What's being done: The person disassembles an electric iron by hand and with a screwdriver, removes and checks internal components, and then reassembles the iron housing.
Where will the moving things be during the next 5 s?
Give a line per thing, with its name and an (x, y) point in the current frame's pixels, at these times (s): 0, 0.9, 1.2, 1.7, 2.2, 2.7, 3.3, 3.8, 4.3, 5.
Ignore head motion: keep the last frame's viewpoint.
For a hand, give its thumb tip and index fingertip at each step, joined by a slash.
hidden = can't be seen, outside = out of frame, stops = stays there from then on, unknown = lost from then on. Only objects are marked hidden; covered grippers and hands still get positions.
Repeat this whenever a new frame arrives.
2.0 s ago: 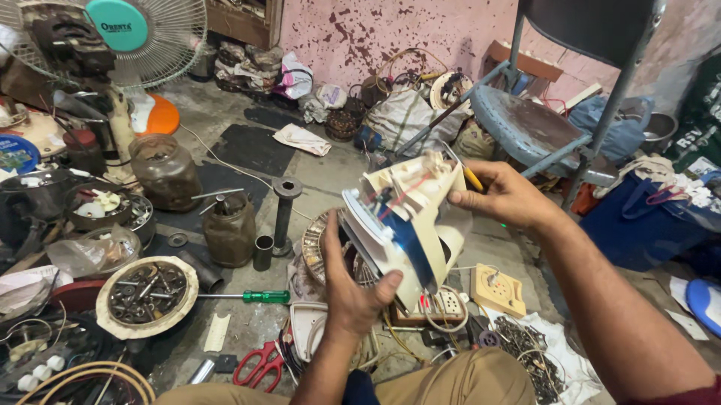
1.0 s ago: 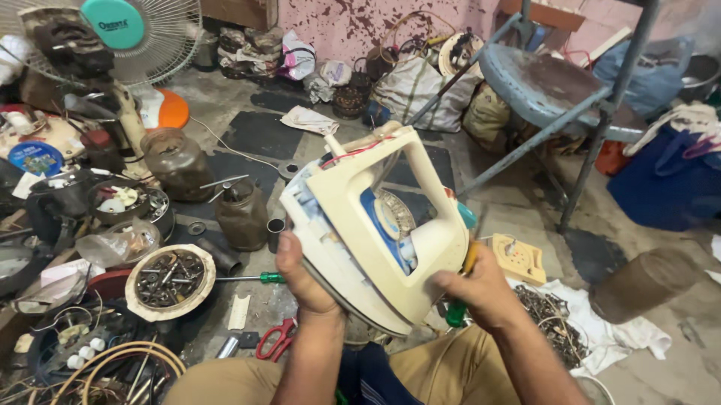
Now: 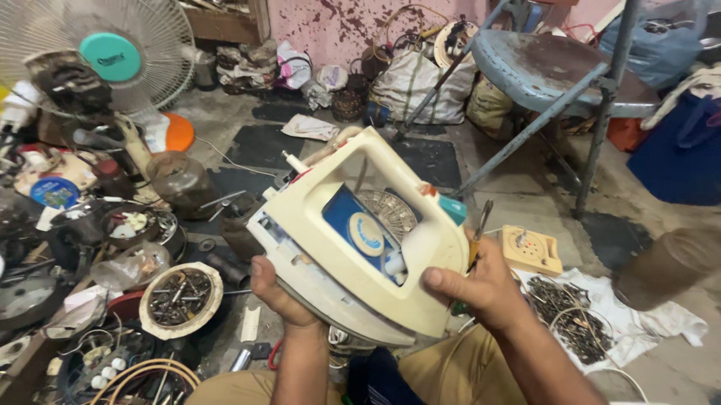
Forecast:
cream and blue electric iron: (360, 236) (355, 239) (374, 234) (399, 248) (329, 219) (327, 216) (347, 235) (347, 243) stops
yellow and green screwdriver: (472, 256) (476, 295) (469, 339) (481, 333) (436, 285) (403, 352) stops
small green screwdriver: hidden hidden hidden outside outside (356, 395) (378, 262) (362, 260) (363, 259) (376, 259)
round white temperature dial: (366, 233) hidden hidden (394, 236) (312, 210) (327, 207) (342, 228) (344, 236) stops
left hand: (256, 262)/(291, 215) (275, 246)/(297, 214) (305, 239)/(298, 225) (356, 302)/(355, 262) (277, 261)/(288, 235) (288, 241)/(281, 222) (325, 263)/(316, 239) (328, 254)/(315, 257) (332, 256)/(320, 260) (348, 236)/(337, 226)
right hand: (433, 277)/(424, 245) (454, 273)/(447, 257) (459, 319)/(442, 330) (471, 320)/(468, 315) (414, 288)/(413, 277) outside/(378, 397) (389, 277)/(385, 256) (368, 275)/(364, 254) (374, 277)/(365, 252) (372, 266)/(367, 253)

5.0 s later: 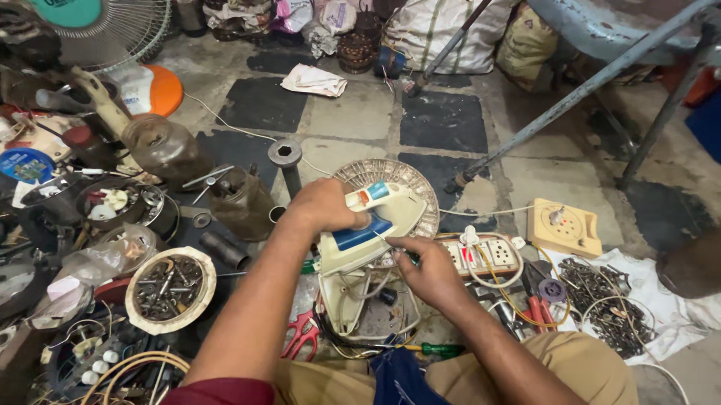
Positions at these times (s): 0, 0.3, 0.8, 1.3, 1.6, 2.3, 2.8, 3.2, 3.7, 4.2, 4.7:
cream and blue electric iron: (370, 228) (376, 227) (366, 231) (373, 226) (374, 224) (373, 221) (362, 225) (363, 221) (354, 208) (352, 211) (359, 218)
small green screwdriver: (403, 252) (403, 248) (417, 261) (430, 273) (439, 278) (412, 307) (439, 215) (419, 193) (386, 168) (381, 178) (389, 174)
round white temperature dial: (360, 224) (368, 223) (368, 221) (367, 218) (362, 222) (408, 329) (388, 312) stops
left hand: (368, 223)/(354, 207) (361, 224)/(355, 208) (363, 235)/(354, 211) (369, 227)/(363, 185) (376, 215)/(366, 201) (291, 256)/(284, 249) (351, 258)/(307, 245) (346, 238)/(310, 234) (338, 236)/(293, 227) (322, 229)/(304, 228) (305, 246)/(287, 225)
right hand: (397, 255)/(390, 239) (399, 255)/(391, 240) (393, 235)/(392, 231) (435, 284)/(427, 271) (417, 278)/(421, 260) (409, 320)/(418, 308) (413, 231)/(443, 203) (395, 215)/(410, 183) (372, 189)/(378, 161) (365, 197)/(374, 168) (372, 191)/(384, 172)

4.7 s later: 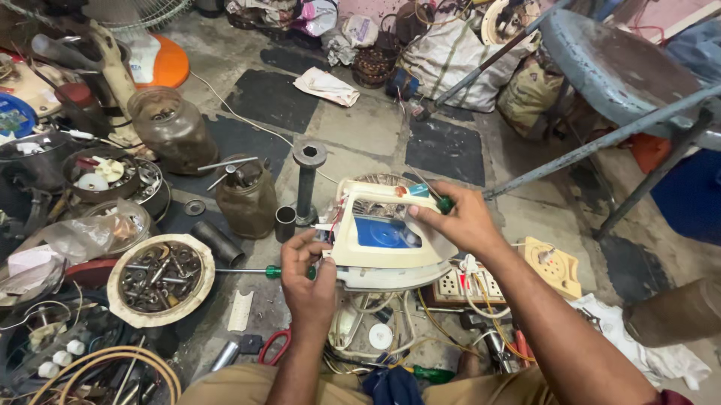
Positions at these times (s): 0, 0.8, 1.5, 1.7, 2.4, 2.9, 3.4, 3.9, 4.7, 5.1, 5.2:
cream and blue electric iron: (386, 236) (364, 237) (348, 241) (357, 240) (391, 224) (422, 221) (417, 226) (389, 230) (354, 234) stops
small green screwdriver: (439, 199) (429, 221) (406, 238) (436, 244) (478, 226) (491, 222) (486, 226) (475, 238) (421, 230) (409, 216) (420, 212)
left hand: (329, 259)/(312, 234) (327, 254)/(339, 242) (312, 258)/(339, 237) (315, 267)/(335, 233) (366, 276)/(343, 227) (403, 300)/(356, 239) (388, 296)/(349, 237) (360, 283)/(328, 232) (307, 257)/(311, 231) stops
right hand: (410, 212)/(420, 194) (395, 227)/(417, 191) (377, 252)/(401, 207) (395, 251)/(419, 202) (447, 226)/(462, 193) (465, 226)/(463, 213) (463, 231)/(461, 216) (442, 239)/(448, 215) (381, 231)/(408, 190) (368, 231)/(394, 190) (380, 227)/(401, 189)

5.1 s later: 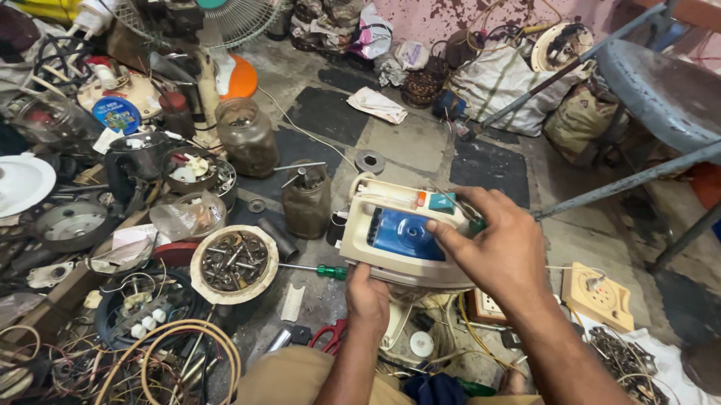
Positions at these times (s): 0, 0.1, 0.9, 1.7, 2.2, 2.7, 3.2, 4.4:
cream and blue electric iron: (406, 234) (410, 233) (420, 236) (424, 233) (422, 233) (423, 231) (425, 227) (384, 210)
small green screwdriver: (470, 217) (478, 215) (512, 240) (491, 267) (499, 264) (503, 258) (510, 237) (441, 169)
left hand: (363, 256)/(371, 236) (365, 254)/(368, 234) (377, 255)/(373, 238) (391, 252)/(368, 242) (388, 251)/(366, 246) (390, 250)/(361, 243) (379, 244)/(363, 235) (328, 247)/(364, 253)
right hand: (432, 228)/(456, 195) (441, 226)/(461, 194) (477, 253)/(489, 214) (465, 274)/(473, 248) (470, 266)/(481, 246) (474, 260)/(484, 243) (475, 240)/(486, 230) (410, 187)/(422, 173)

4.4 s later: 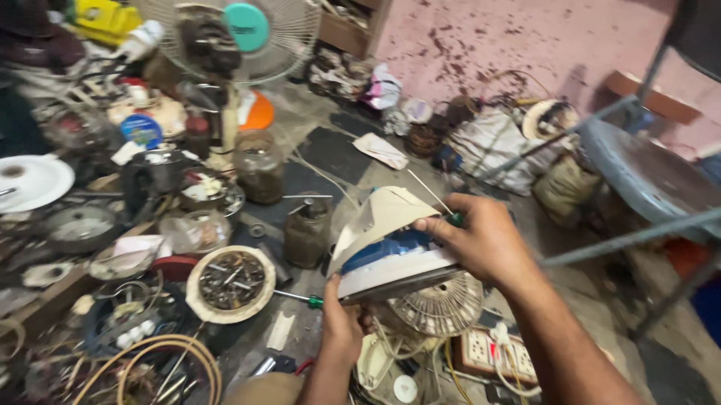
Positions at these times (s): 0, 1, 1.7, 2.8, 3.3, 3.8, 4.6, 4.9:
cream and blue electric iron: (392, 245) (375, 240) (391, 247) (389, 249) (394, 257) (395, 261) (416, 261) (427, 279)
small green screwdriver: (448, 211) (414, 195) (495, 244) (508, 260) (537, 289) (534, 297) (539, 306) (511, 311)
left hand: (334, 276)/(367, 286) (327, 279)/(360, 276) (319, 274)/(336, 253) (316, 275)/(333, 254) (317, 280)/(337, 257) (312, 278)/(336, 253) (341, 273)/(348, 260) (383, 288)/(372, 265)
right hand: (421, 224)/(431, 213) (395, 210)/(406, 206) (463, 246)/(460, 242) (470, 260)/(470, 259) (496, 284)/(498, 285) (492, 292)/(497, 294) (507, 291)/(508, 297) (489, 293)/(486, 297)

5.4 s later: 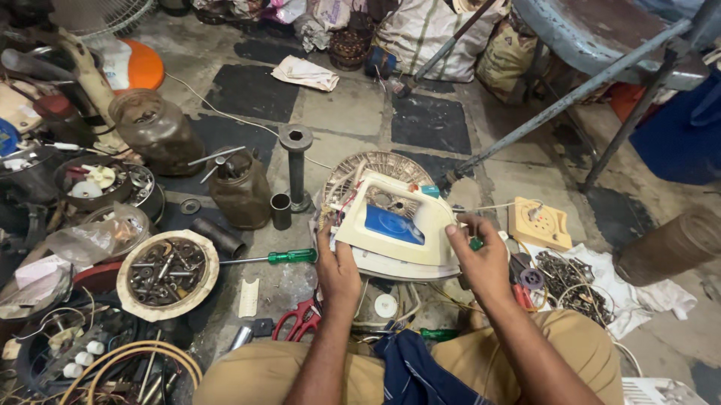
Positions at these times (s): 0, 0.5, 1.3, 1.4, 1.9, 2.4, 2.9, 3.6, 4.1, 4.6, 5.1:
cream and blue electric iron: (392, 227) (390, 228) (386, 211) (388, 207) (363, 195) (363, 187) (381, 192) (396, 209) (404, 209) (407, 210) (400, 215)
small green screwdriver: (475, 239) (468, 267) (472, 234) (476, 226) (453, 193) (463, 189) (486, 207) (476, 223) (466, 254) (473, 251) (473, 250)
left hand: (340, 237)/(331, 219) (335, 236)/(330, 222) (343, 227)/(326, 219) (341, 226)/(324, 216) (310, 225)/(294, 210) (320, 227)/(294, 210) (354, 242)/(301, 203) (367, 253)/(313, 198) (374, 255)/(327, 201) (375, 255)/(340, 205) (374, 255)/(333, 208)
right hand: (452, 228)/(458, 219) (433, 276)/(474, 220) (441, 235)/(459, 213) (441, 226)/(456, 204) (416, 197)/(432, 187) (429, 195)/(445, 185) (452, 210)/(461, 184) (454, 226)/(455, 204) (451, 233)/(448, 215) (457, 229)/(459, 210) (459, 232)/(457, 219)

